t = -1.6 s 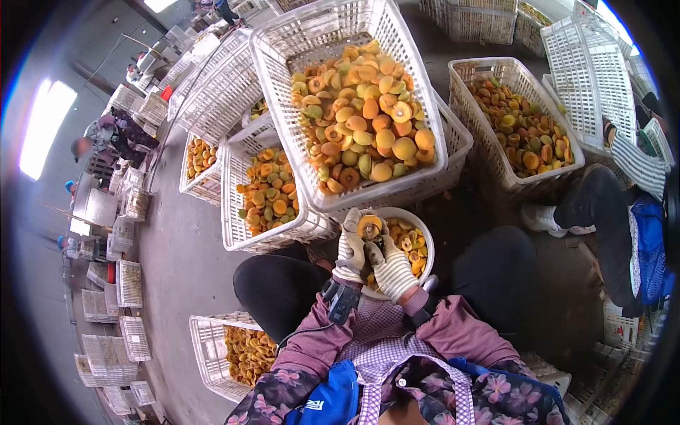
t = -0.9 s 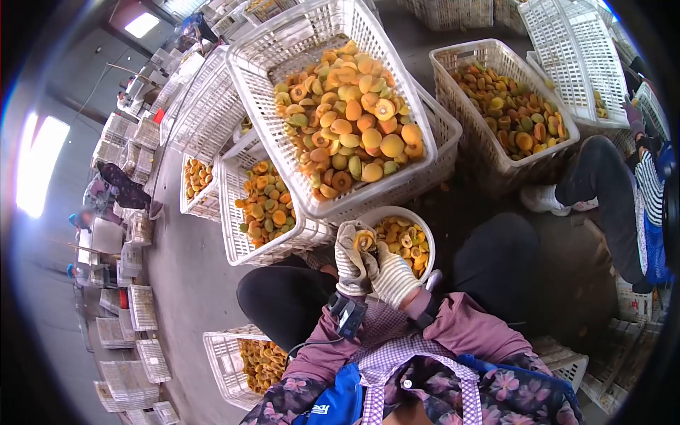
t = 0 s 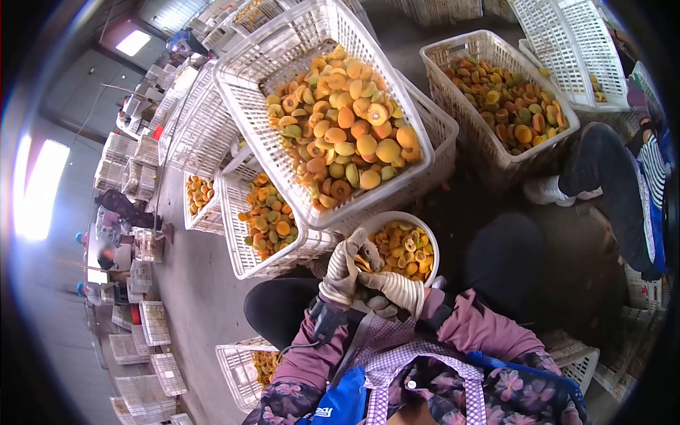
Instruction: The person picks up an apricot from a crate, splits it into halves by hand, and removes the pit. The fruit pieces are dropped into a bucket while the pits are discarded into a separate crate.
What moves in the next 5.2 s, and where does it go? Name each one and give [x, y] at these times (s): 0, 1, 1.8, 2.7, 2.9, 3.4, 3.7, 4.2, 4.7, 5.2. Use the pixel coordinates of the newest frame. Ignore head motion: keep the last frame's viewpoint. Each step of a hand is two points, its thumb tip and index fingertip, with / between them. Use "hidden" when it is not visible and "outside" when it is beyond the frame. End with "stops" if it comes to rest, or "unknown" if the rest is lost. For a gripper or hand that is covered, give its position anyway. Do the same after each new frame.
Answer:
small pitting knife: [367, 270] [378, 254] [371, 260] [363, 274] [361, 278] [356, 285] [375, 282] [400, 272] [371, 254] [372, 259]
orange apricot half: hidden hidden [364, 246] [378, 249] [376, 247] [365, 250] hidden hidden hidden hidden
left hand: [356, 242]/[375, 253] [338, 189]/[320, 177] [354, 236]/[366, 236] [374, 251]/[371, 229] [375, 248]/[378, 232] [345, 237]/[353, 225] [338, 190]/[333, 179] [335, 200]/[330, 192] [349, 241]/[357, 233] [345, 242]/[356, 233]
right hand: [361, 271]/[362, 293] [376, 254]/[369, 263] [367, 259]/[366, 256] [383, 266]/[378, 256] [379, 270]/[376, 263] [355, 286]/[358, 299] [370, 259]/[370, 273] [395, 246]/[391, 257] [366, 265]/[375, 256] [368, 266]/[377, 251]

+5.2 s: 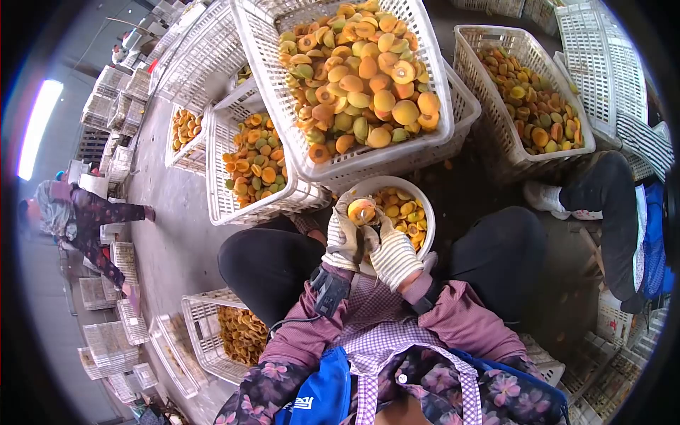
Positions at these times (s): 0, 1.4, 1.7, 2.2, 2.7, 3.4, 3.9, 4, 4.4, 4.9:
small pitting knife: [371, 224] [367, 255] [362, 261] [372, 230] [366, 224] [347, 250] [380, 209] [381, 205] [371, 224] [369, 231]
orange apricot half: hidden hidden hidden [371, 200] [362, 211] [285, 180] hidden hidden hidden hidden
orange apricot half: hidden hidden hidden hidden [342, 143] [342, 143] [351, 156] [362, 183] [363, 212] [370, 215]
left hand: [343, 200]/[356, 193] [344, 145]/[331, 137] [340, 150]/[332, 146] [361, 210]/[354, 189] [344, 199]/[364, 197] [265, 191]/[292, 171] [351, 158]/[349, 141] [355, 175]/[357, 160] [344, 189]/[361, 200] [369, 205]/[371, 196]
right hand: [366, 231]/[377, 216] [362, 229]/[370, 252] [361, 232]/[364, 254] [366, 222]/[358, 216] [361, 230]/[369, 221] [353, 245]/[349, 266] [376, 218]/[373, 216] [372, 221]/[373, 210] [365, 230]/[373, 222] [364, 236]/[374, 235]

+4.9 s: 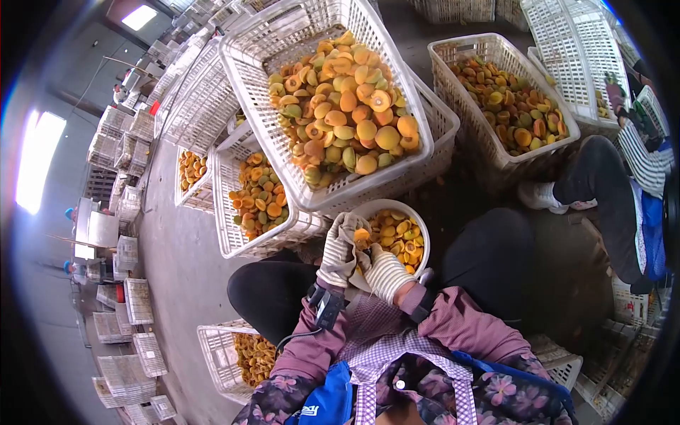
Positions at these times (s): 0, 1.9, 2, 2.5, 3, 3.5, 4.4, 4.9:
small pitting knife: [364, 251] [378, 237] [381, 229] [385, 225] [366, 231] [363, 245] [362, 257] [356, 255]
orange apricot half: hidden hidden hidden hidden [360, 218] [356, 232] [364, 242] [285, 181]
left hand: [359, 227]/[360, 218] [366, 171]/[364, 156] [367, 165]/[366, 148] [377, 167]/[375, 151] [348, 213]/[357, 201] [349, 212]/[360, 220] [373, 219]/[375, 230] [336, 193]/[337, 187]
right hand: [359, 256]/[370, 255] [371, 239]/[376, 238] [373, 231]/[375, 233] [382, 220]/[377, 225] [362, 236]/[371, 224] [357, 249]/[361, 247] [353, 260]/[353, 260] [354, 255]/[350, 274]

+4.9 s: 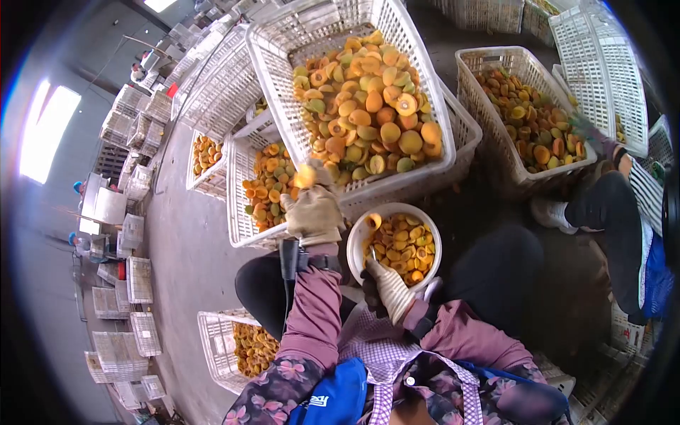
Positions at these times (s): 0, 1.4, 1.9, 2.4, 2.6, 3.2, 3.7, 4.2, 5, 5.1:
small pitting knife: [371, 258] [379, 250] [372, 252] [388, 232] [381, 236] [379, 250] [378, 252] [378, 255] [385, 236] [382, 239]
orange apricot half: hidden [373, 238] [291, 186] hidden hidden hidden hidden hidden hidden hidden
yellow-orange apricot half: hidden hidden hidden [371, 193] [373, 223] [382, 237] [323, 201] [272, 169] hidden hidden
left hand: [356, 193]/[357, 187] [363, 219]/[375, 223] [295, 187]/[311, 178] [361, 188]/[366, 179] [360, 212]/[371, 204] [374, 219]/[382, 224] [383, 231]/[387, 230] [337, 176]/[335, 169] [359, 210]/[375, 213] [364, 215]/[378, 216]
right hand: [369, 258]/[363, 277] [376, 258]/[386, 237] [374, 253]/[368, 269] [382, 229]/[382, 227] [379, 238]/[380, 235] [375, 258]/[375, 256] [365, 261]/[361, 258] [376, 251]/[370, 268] [379, 247]/[383, 239] [381, 247]/[388, 239]

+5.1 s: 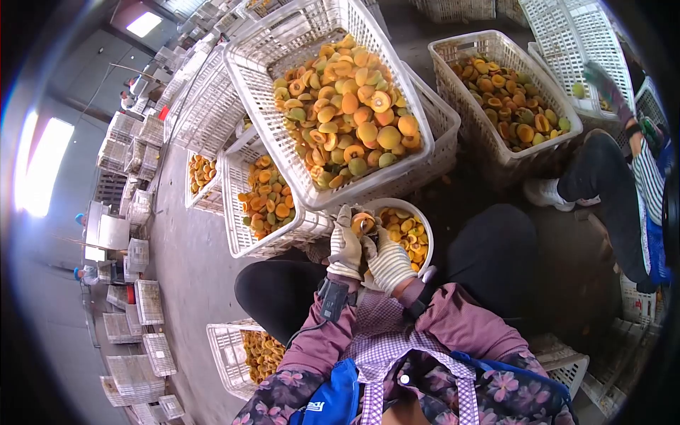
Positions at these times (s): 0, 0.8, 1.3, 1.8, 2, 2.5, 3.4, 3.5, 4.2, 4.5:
small pitting knife: [369, 233] [363, 258] [364, 238] [367, 236] [366, 244] [362, 249] [367, 234] [367, 237] [365, 240] [362, 245]
orange apricot half: [362, 223] [363, 239] hidden hidden hidden hidden hidden hidden hidden hidden
small yellow apricot half: hidden hidden hidden [359, 227] [358, 234] [277, 201] hidden hidden hidden hidden
left hand: [348, 211]/[362, 211] [350, 229]/[360, 220] [339, 180]/[339, 174] [343, 214]/[363, 216] [344, 212]/[360, 222] [313, 198]/[320, 193] [338, 210]/[357, 212] [342, 213]/[361, 215] [342, 216]/[357, 222] [339, 219]/[353, 225]
right hand: [367, 240]/[375, 233] [350, 261]/[352, 260] [364, 237]/[358, 253] [360, 245]/[366, 235] [362, 250]/[370, 245] [366, 245]/[358, 266] [364, 242]/[371, 235] [366, 244]/[373, 237] [364, 245]/[374, 239] [359, 253]/[368, 244]

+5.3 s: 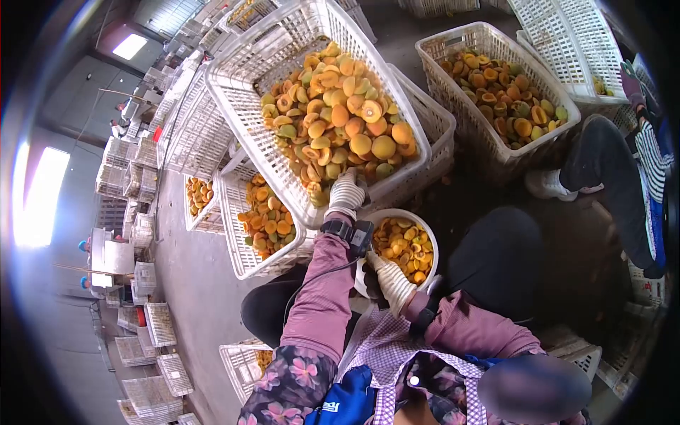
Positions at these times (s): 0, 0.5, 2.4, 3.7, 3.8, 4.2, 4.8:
small pitting knife: [370, 260] [373, 246] [363, 256] [363, 277] [357, 270] [374, 253] [369, 263]
yellow-orange apricot half: hidden hidden hidden [364, 260] [341, 237] hidden hidden
left hand: [356, 182]/[352, 170] [354, 232]/[360, 222] [327, 148]/[324, 132] [359, 236]/[372, 245] [329, 232]/[325, 230] [352, 184]/[342, 174] [340, 239]/[353, 232]
right hand: [371, 252]/[366, 269] [369, 254]/[370, 247] [363, 256]/[361, 272] [358, 276]/[357, 292] [361, 274]/[359, 292] [374, 250]/[368, 268] [362, 271]/[366, 262]

